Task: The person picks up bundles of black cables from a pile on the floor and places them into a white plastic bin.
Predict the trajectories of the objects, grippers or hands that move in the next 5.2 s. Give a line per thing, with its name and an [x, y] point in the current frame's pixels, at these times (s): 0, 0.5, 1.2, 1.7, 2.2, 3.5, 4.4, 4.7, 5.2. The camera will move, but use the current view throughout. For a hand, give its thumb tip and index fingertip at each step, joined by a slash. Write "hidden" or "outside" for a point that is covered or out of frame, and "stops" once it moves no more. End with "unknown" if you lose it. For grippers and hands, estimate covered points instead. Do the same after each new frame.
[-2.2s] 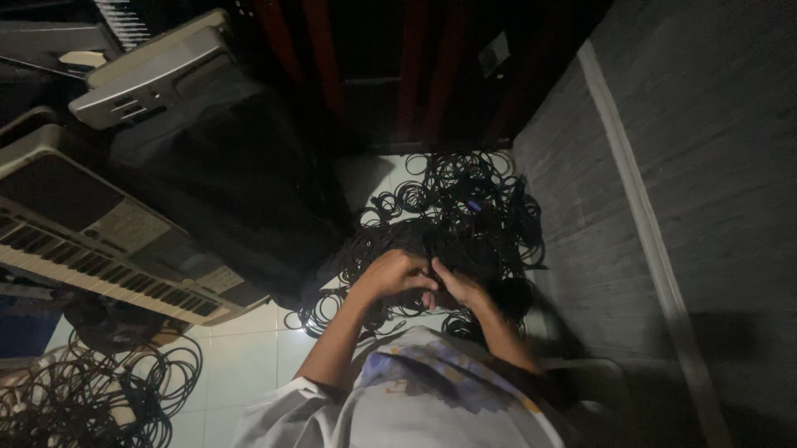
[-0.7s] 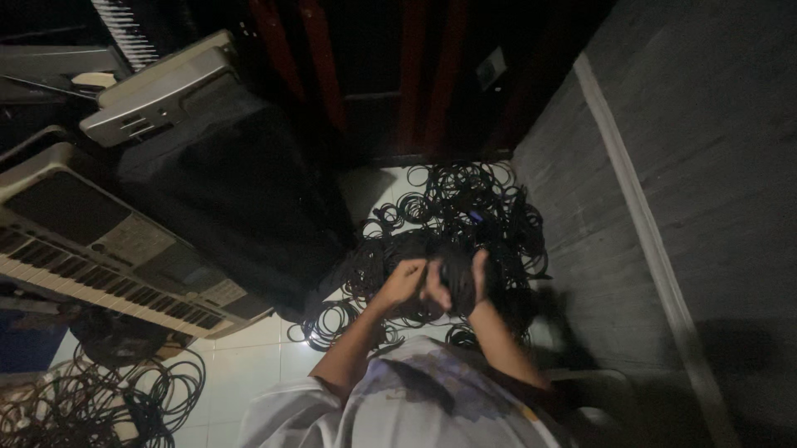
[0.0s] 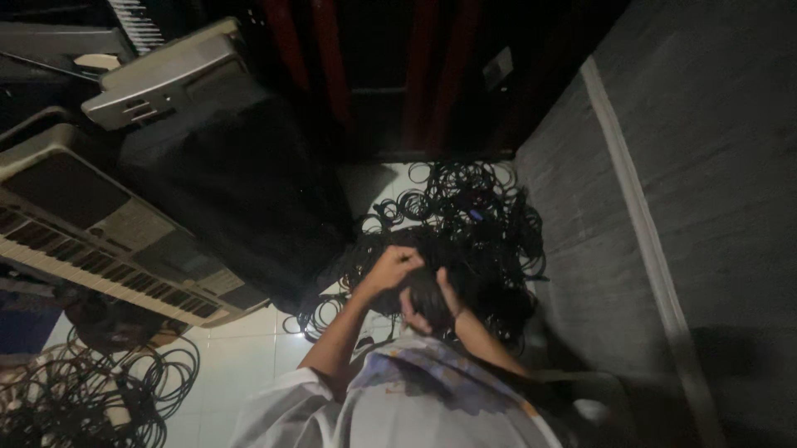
coiled black cable: [427, 299] [480, 218] [460, 263] [440, 250] [443, 297] [429, 297] [433, 307] [441, 292] [485, 214]
left hand: [424, 260]/[417, 267] [424, 276]/[415, 288] [425, 246]/[424, 259] [429, 273]/[412, 270] [425, 253]/[411, 254] [419, 240]/[406, 258] [417, 263]/[402, 262] [404, 246]/[397, 257] [421, 286]/[417, 285]
right hand: [449, 270]/[414, 314] [446, 221]/[446, 215] [475, 248]/[451, 256] [426, 252]/[425, 251] [456, 283]/[440, 309] [440, 274]/[410, 308] [428, 285]/[421, 320] [458, 270]/[432, 301] [466, 221]/[447, 211]

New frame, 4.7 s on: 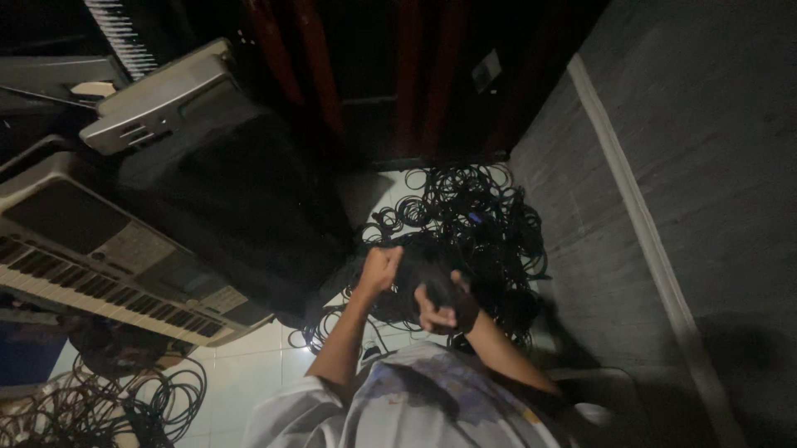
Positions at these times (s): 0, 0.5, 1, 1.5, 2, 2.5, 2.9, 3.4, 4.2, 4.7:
coiled black cable: [443, 296] [485, 216] [433, 303] [443, 299] [457, 284] [479, 275] [478, 277] [461, 278] [464, 298] [455, 261]
left hand: [405, 250]/[399, 262] [424, 290]/[419, 290] [425, 281]/[406, 275] [412, 261]/[403, 255] [387, 242]/[388, 244] [347, 290]/[342, 302] [370, 315]/[365, 318] [431, 266]/[435, 223] [430, 238]/[423, 248] [436, 261]/[443, 260]
right hand: [459, 274]/[434, 306] [466, 224]/[447, 215] [437, 266]/[408, 309] [472, 270]/[449, 310] [483, 259]/[453, 291] [506, 251]/[472, 271] [504, 265]/[476, 285] [494, 264]/[473, 283] [472, 283]/[444, 307] [469, 244]/[439, 236]

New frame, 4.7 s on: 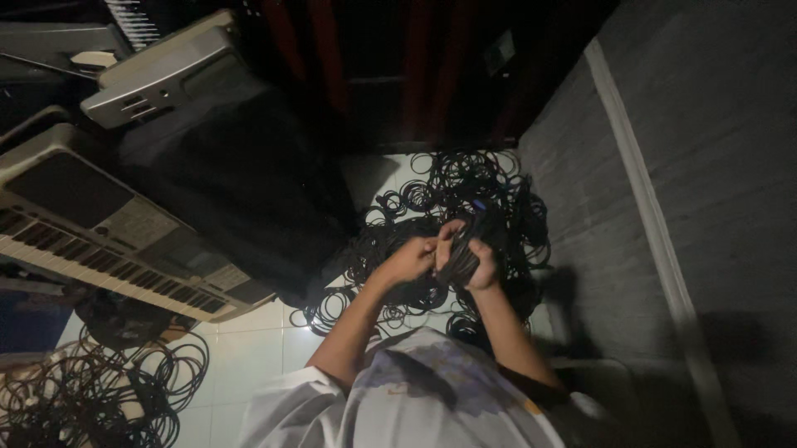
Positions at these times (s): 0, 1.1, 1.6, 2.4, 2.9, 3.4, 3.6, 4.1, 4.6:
coiled black cable: [461, 256] [441, 292] [462, 229] [469, 237] [452, 250] [468, 255] [497, 209] [433, 285] [484, 216]
left hand: [440, 255]/[447, 254] [429, 234]/[416, 240] [420, 260]/[413, 272] [419, 256]/[411, 271] [431, 273]/[412, 264] [428, 249]/[430, 257] [425, 263]/[410, 272] [422, 236]/[417, 237] [436, 269]/[419, 274]
right hand: [478, 241]/[447, 231] [475, 273]/[444, 307] [464, 226]/[441, 219] [502, 219]/[457, 225] [436, 250]/[429, 253] [518, 233]/[466, 261] [517, 200]/[473, 195] [457, 262]/[411, 313] [501, 200]/[461, 200]

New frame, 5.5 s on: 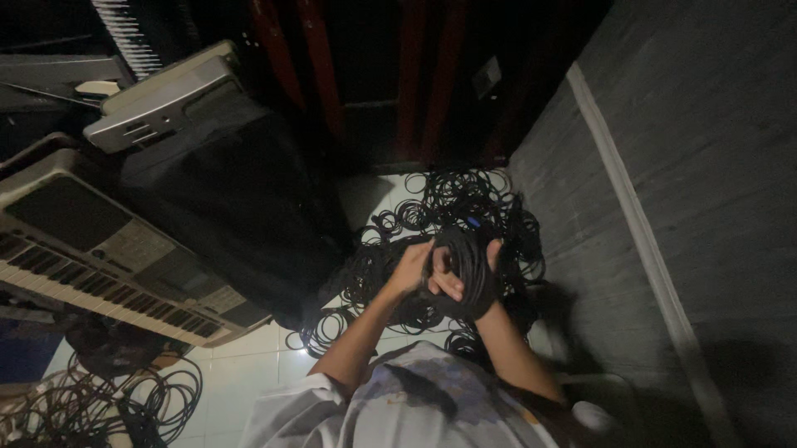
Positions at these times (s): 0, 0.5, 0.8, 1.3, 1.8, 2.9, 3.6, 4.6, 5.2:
coiled black cable: [463, 271] [464, 276] [459, 279] [427, 277] [369, 271] [505, 324] [555, 398] [473, 370] [480, 365]
left hand: [430, 243]/[443, 257] [425, 256]/[452, 269] [420, 264]/[446, 279] [413, 281]/[419, 278] [366, 274]/[361, 260] [503, 326]/[504, 291] [560, 399]/[561, 369] [468, 368]/[471, 349] [478, 364]/[480, 347]
right hand: [504, 245]/[441, 270] [496, 253]/[450, 284] [485, 256]/[453, 288] [457, 248]/[414, 276] [379, 272]/[378, 254] [514, 330]/[529, 324] [549, 417]/[550, 405] [475, 379]/[482, 378] [482, 371]/[494, 372]

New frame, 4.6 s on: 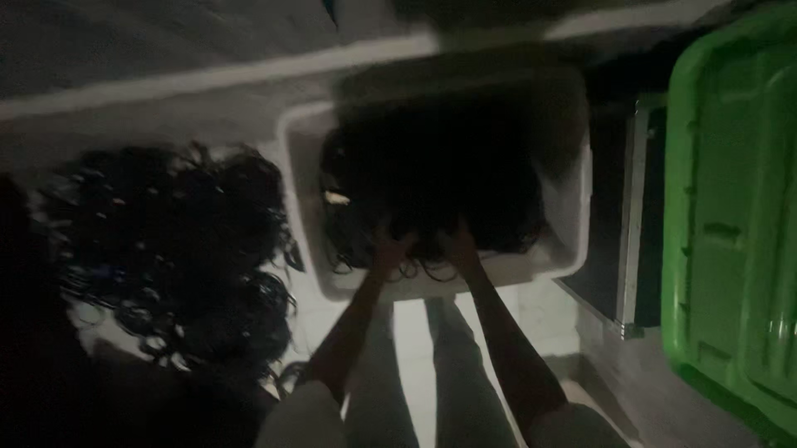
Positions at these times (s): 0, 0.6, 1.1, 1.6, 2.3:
coiled black cable: [423, 227] [420, 216] [419, 215] [410, 235] [403, 302]
left hand: [418, 232]/[399, 210] [416, 219]/[400, 199] [414, 222]/[404, 214] [405, 241]/[390, 226] [378, 338]/[373, 301]
right hand: [435, 231]/[445, 211] [429, 217]/[443, 192] [422, 219]/[436, 201] [413, 239]/[424, 215] [426, 292]/[445, 256]

